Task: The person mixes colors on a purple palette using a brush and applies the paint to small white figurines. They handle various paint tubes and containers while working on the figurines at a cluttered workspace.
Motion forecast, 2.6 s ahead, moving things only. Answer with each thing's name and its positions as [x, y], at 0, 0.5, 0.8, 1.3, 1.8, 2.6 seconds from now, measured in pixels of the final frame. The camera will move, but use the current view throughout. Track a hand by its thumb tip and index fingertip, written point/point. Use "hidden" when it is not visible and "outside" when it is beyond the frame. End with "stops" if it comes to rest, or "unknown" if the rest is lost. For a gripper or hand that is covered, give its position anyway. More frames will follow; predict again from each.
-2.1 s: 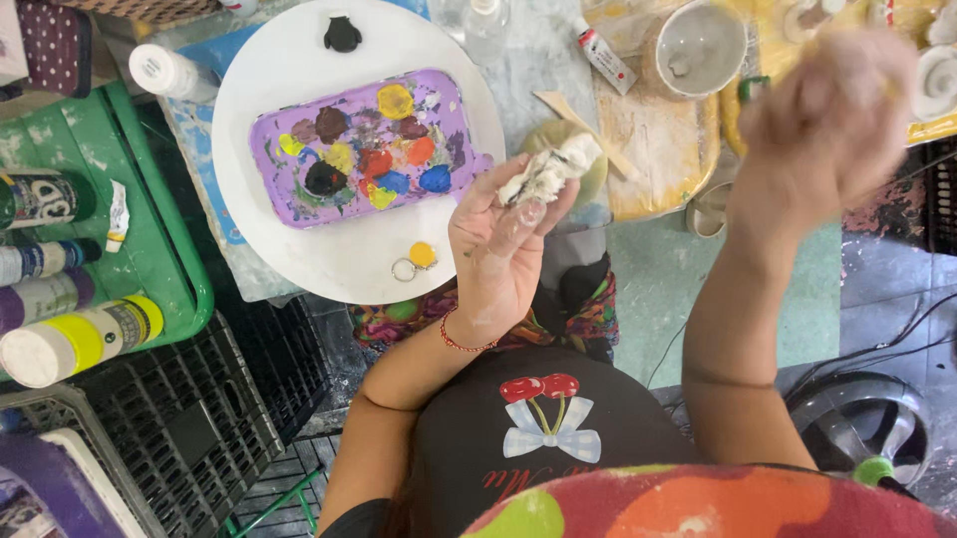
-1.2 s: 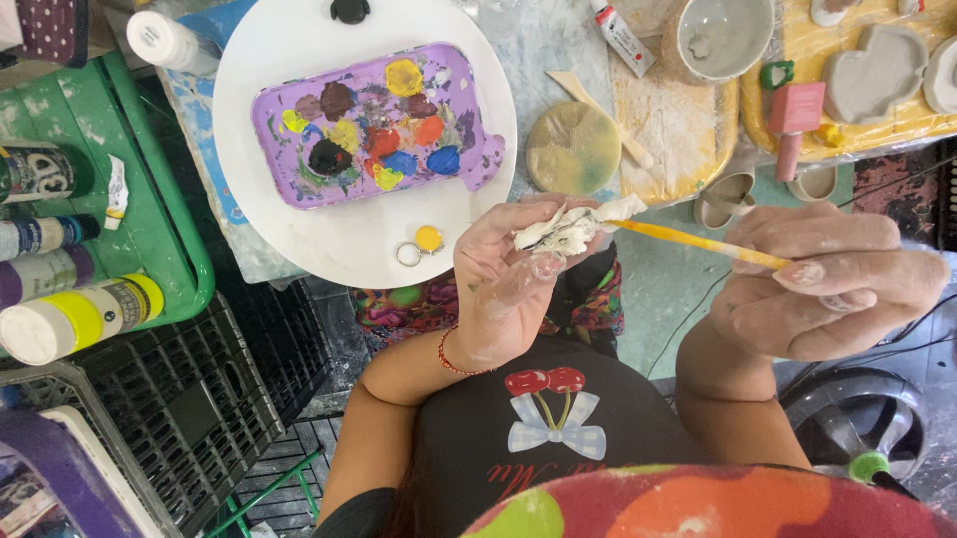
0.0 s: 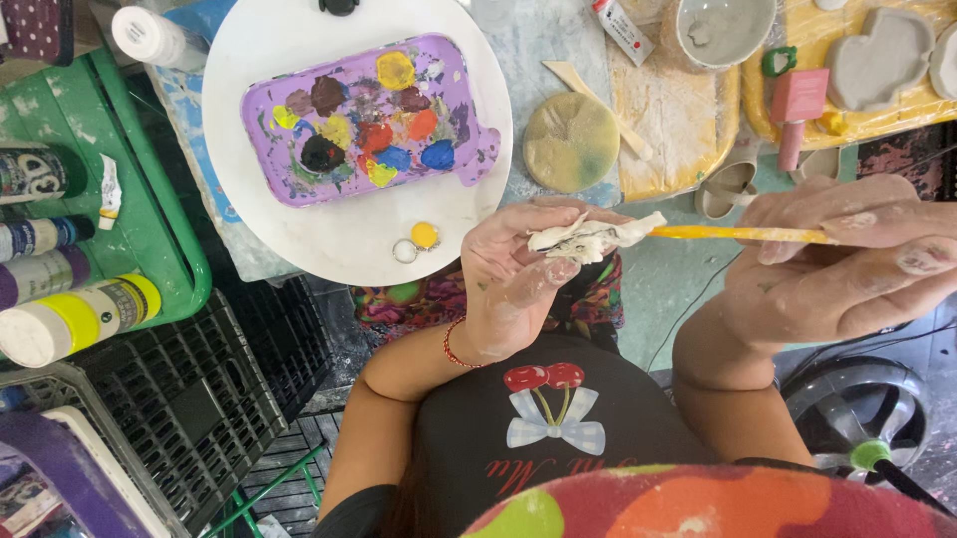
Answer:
crumpled paint-stained white tissue: [591, 238] [589, 239] [592, 222] [621, 229] [599, 242] [586, 255]
yellow paintbrush: [751, 233] [765, 212] [749, 225] [698, 242] [727, 217] [733, 208]
left hand: [566, 266]/[568, 226] [559, 270]/[556, 230] [564, 255]/[561, 214] [589, 261]/[595, 223] [569, 270]/[578, 231] [561, 281]/[563, 238]
right hand: [929, 264]/[876, 207] [933, 247]/[900, 193] [921, 236]/[858, 210] [847, 197]/[789, 194] [895, 196]/[834, 190] [890, 166]/[816, 170]

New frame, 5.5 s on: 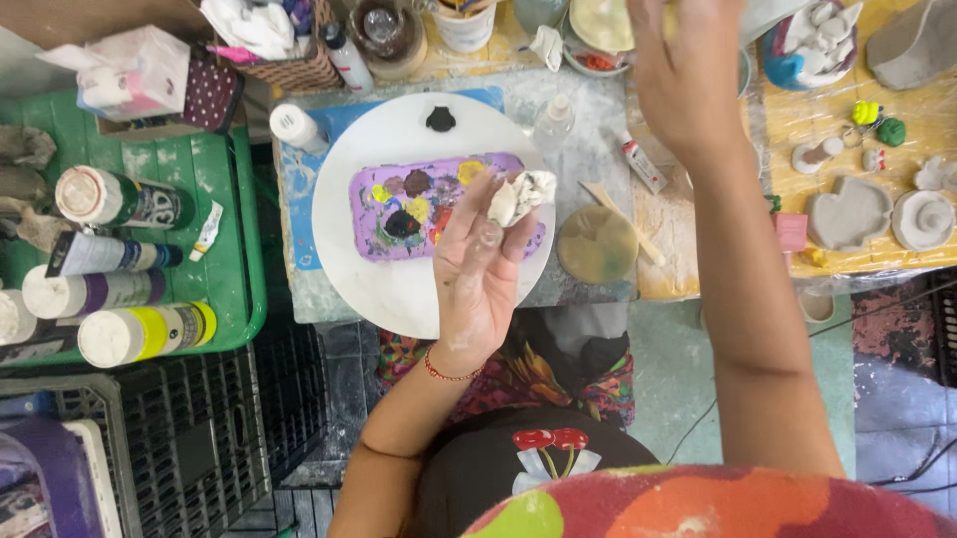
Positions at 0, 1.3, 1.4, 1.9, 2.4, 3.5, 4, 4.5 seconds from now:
yellow charm with key ring: [481, 313] [481, 313] [481, 313] [481, 313] [481, 313] [481, 313] [520, 285] [508, 285]
round white turntable: [432, 215] [432, 215] [432, 215] [447, 215] [453, 215] [440, 199] stops
right hand: [649, 7]/outside [688, 266]/[686, 267] [678, 277]/[670, 283] [674, 240]/[698, 233] [668, 253]/[712, 239] [665, 266]/[703, 254] [654, 270]/[691, 255] [736, 229]/[771, 224]

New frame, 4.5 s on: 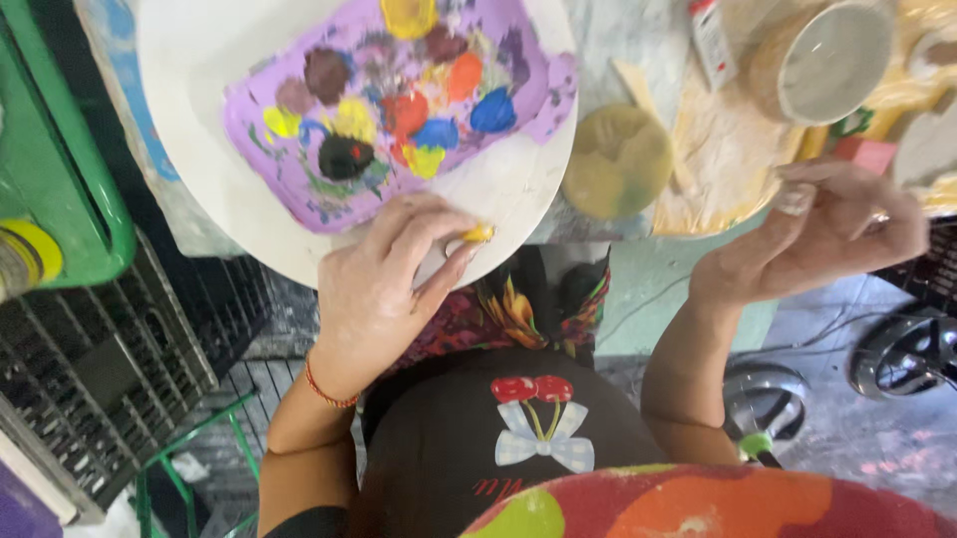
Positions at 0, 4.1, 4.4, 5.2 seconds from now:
yellow charm with key ring: [474, 235] [483, 282] [478, 282] [489, 281]
left hand: [469, 252]/[463, 225] [468, 308]/[474, 287] [463, 305]/[469, 288] [479, 297]/[486, 277]
right hand: [807, 184]/[864, 188] outside outside [891, 222]/[858, 203]

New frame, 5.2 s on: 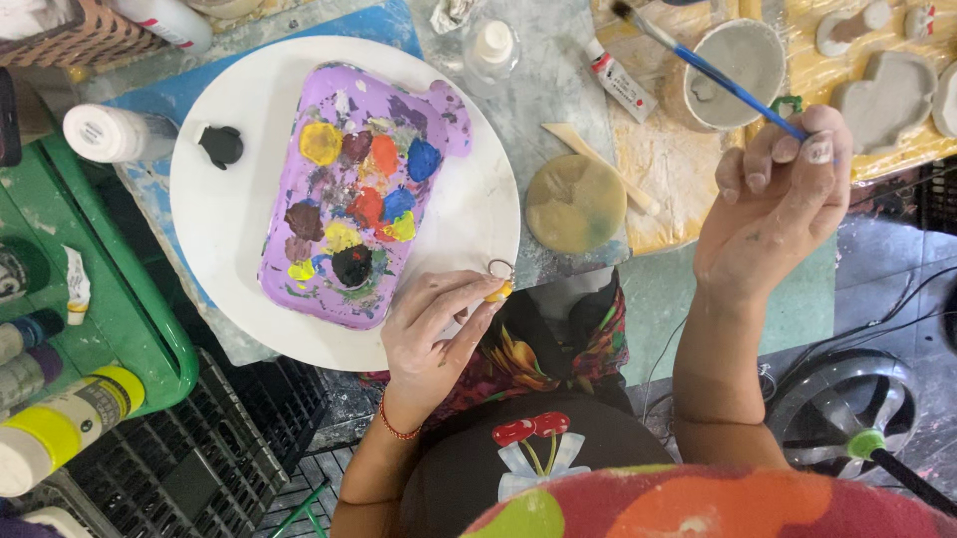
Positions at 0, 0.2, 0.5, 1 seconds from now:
blue paintbrush: [721, 78] [635, 42] outside outside
right hand: [827, 141]/[795, 134] [721, 86]/[695, 78] [593, 2]/outside outside

